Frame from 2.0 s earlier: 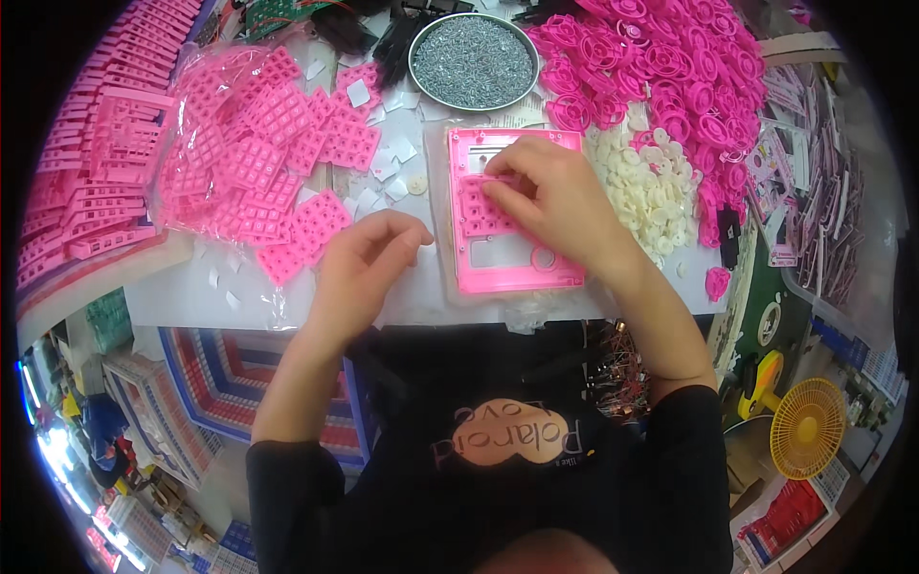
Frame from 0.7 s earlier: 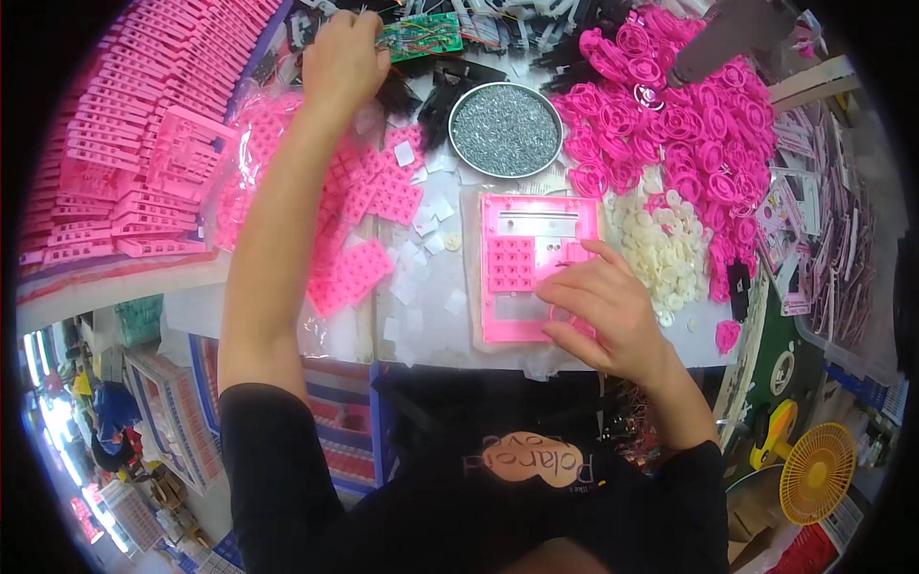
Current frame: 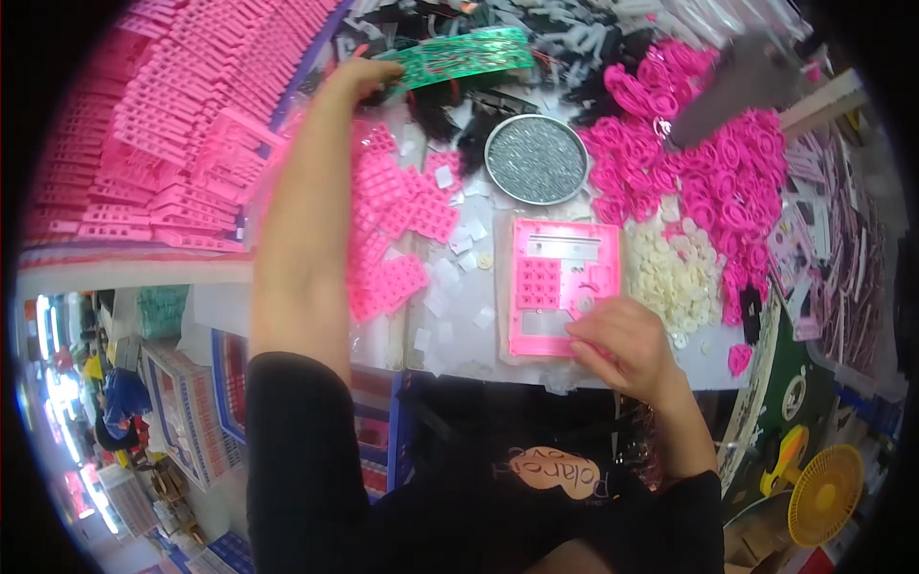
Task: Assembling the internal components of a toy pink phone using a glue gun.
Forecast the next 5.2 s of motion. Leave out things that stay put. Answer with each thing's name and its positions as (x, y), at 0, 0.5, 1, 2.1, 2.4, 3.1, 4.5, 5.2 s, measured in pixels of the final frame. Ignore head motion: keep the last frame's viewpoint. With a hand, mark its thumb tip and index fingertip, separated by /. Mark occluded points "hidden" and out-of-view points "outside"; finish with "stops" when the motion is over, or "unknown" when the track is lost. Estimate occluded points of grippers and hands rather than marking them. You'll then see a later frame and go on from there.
brown circuit board with wires: hidden hidden (450, 118) (520, 245) (549, 278) (588, 420) (544, 275) (550, 283)
left hand: (412, 70)/(390, 78) (393, 39)/(378, 33) (448, 121)/(446, 87) (468, 251)/(517, 244) (500, 296)/(526, 272) (528, 421)/(555, 408) (532, 358)/(539, 305) (527, 138)/(517, 133)
right hand: (577, 343)/(579, 330) (577, 347)/(576, 337) (553, 267)/(546, 233) (527, 279)/(514, 263) (612, 267)/(589, 264) (574, 444)/(549, 372) (553, 329)/(541, 286) (718, 183)/(744, 136)

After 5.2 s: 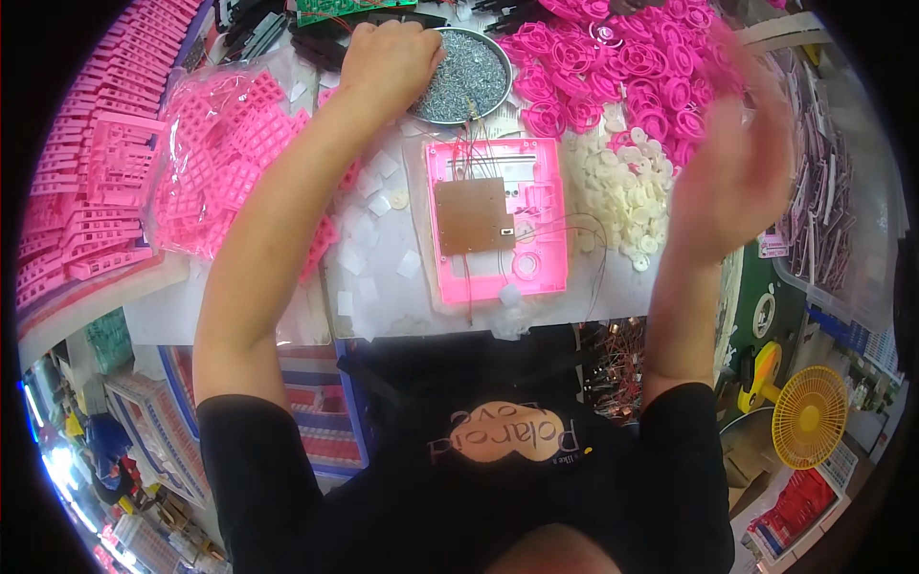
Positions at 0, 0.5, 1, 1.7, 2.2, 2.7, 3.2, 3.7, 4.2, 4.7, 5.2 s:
gray electric screwdriver: hidden (731, 73) (738, 250) (645, 151) (700, 170) (696, 198) (629, 224) (597, 269) (649, 234) (578, 132) (538, 132)
left hand: (435, 55)/(422, 51) (480, 195)/(477, 183) (498, 260)/(492, 251) (483, 250)/(477, 246) (479, 226)/(476, 221) (488, 228)/(478, 220) (445, 81)/(423, 84) (451, 101)/(435, 96) (467, 260)/(456, 251) (480, 301)/(466, 293) (477, 299)/(471, 288)
right hand: (695, 70)/(721, 23) (658, 73)/(643, 9) (660, 300)/(658, 194) (506, 168)/(540, 147) (540, 187)/(561, 138) (589, 223)/(597, 166) (492, 252)/(521, 211) (463, 279)/(488, 251) (499, 278)/(521, 213) (428, 182)/(459, 157) (406, 189)/(430, 164)

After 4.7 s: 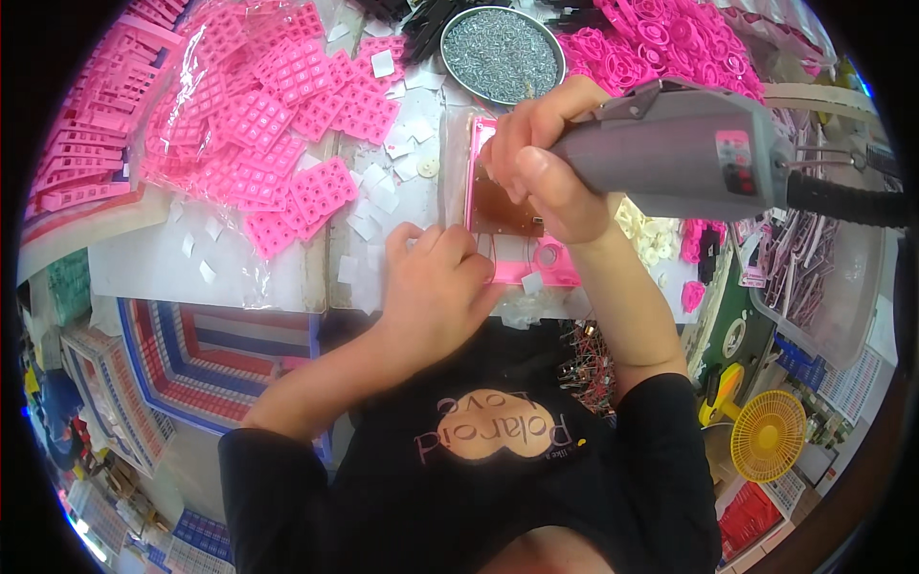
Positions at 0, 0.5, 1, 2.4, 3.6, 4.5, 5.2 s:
gray electric screwdriver: (661, 151) (624, 138) (734, 72) (734, 72) (734, 72) (734, 72) hidden
left hand: (493, 287)/(482, 277) (494, 285)/(493, 272) (511, 257)/(509, 252) (474, 262)/(472, 248) (474, 260)/(471, 254) (479, 270)/(478, 271) (483, 269)/(483, 272)
right hand: (505, 157)/(541, 139) (476, 158)/(507, 139) (590, 193)/(612, 148) (505, 253)/(509, 241) (510, 253)/(512, 243) (508, 284)/(515, 270) (507, 283)/(516, 275)

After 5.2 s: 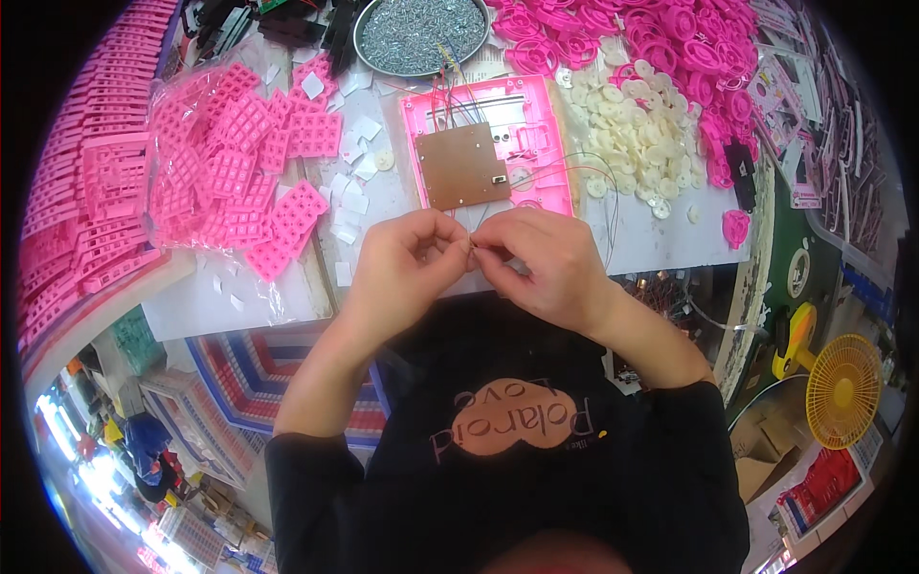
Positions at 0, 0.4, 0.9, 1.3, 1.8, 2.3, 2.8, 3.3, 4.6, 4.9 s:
left hand: (461, 245)/(464, 248) (464, 248)/(462, 251) (472, 254)/(466, 256) (465, 249)/(467, 247) (472, 254)/(469, 249) (476, 256)/(472, 248) (459, 238)/(460, 233) (470, 239)/(461, 221) (469, 243)/(468, 242) (463, 240)/(460, 241)
right hand: (482, 255)/(486, 245) (485, 257)/(489, 247) (491, 257)/(493, 244) (495, 260)/(491, 247) (495, 256)/(497, 245) (494, 251)/(493, 240) (494, 248)/(495, 238) (493, 238)/(495, 226) (487, 250)/(493, 236) (493, 242)/(497, 225)

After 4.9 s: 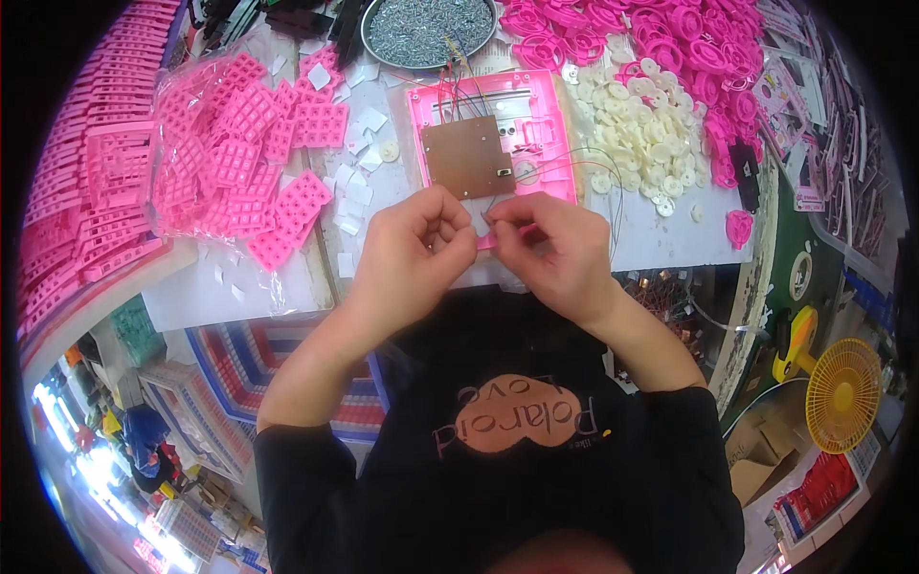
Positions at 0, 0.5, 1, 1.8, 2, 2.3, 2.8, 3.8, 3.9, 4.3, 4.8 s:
left hand: (468, 232)/(464, 233) (462, 209)/(468, 200) (460, 209)/(467, 198) (425, 251)/(416, 237) (410, 228)/(410, 232) (421, 136)/(446, 155) (410, 163)/(443, 167) (450, 267)/(465, 218) (450, 270)/(466, 219) (443, 272)/(476, 224) (517, 282)/(545, 239)
right hand: (498, 234)/(501, 217) (488, 243)/(485, 230) (493, 233)/(491, 225) (509, 248)/(479, 208) (513, 251)/(478, 209) (497, 247)/(473, 212) (498, 258)/(475, 220) (550, 246)/(564, 240) (554, 248)/(570, 244) (557, 242)/(562, 229) (593, 272)/(560, 236)

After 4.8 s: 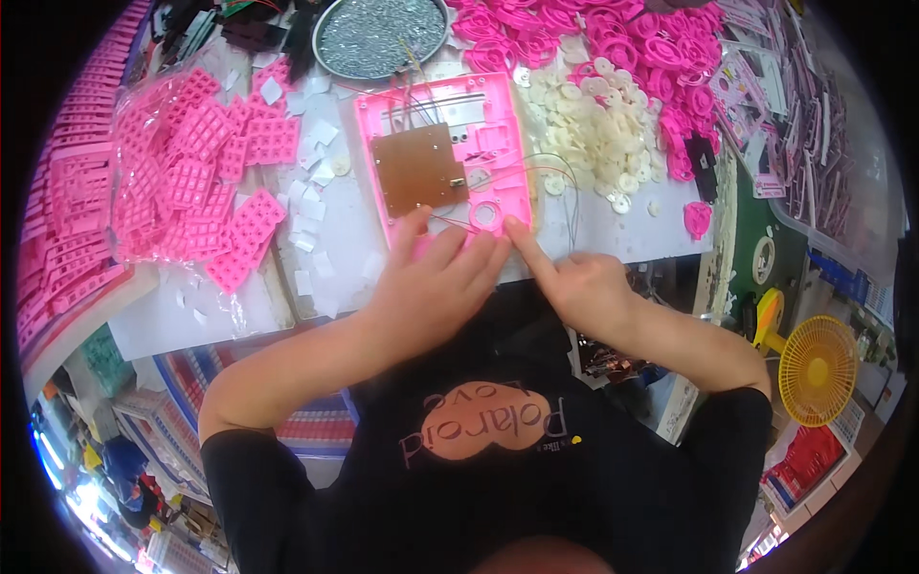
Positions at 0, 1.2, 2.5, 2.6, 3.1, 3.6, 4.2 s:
left hand: (474, 288)/(500, 243) (405, 98)/(379, 63) (421, 109)/(418, 95) (426, 112)/(423, 102) (455, 135)/(455, 131) (441, 118)/(432, 113) (443, 117)/(443, 111)
right hand: (551, 273)/(515, 239) (435, 114)/(435, 102) (474, 161)/(473, 153) (480, 178)/(482, 171) (481, 173)/(481, 165) (470, 144)/(474, 137) (480, 143)/(473, 131)

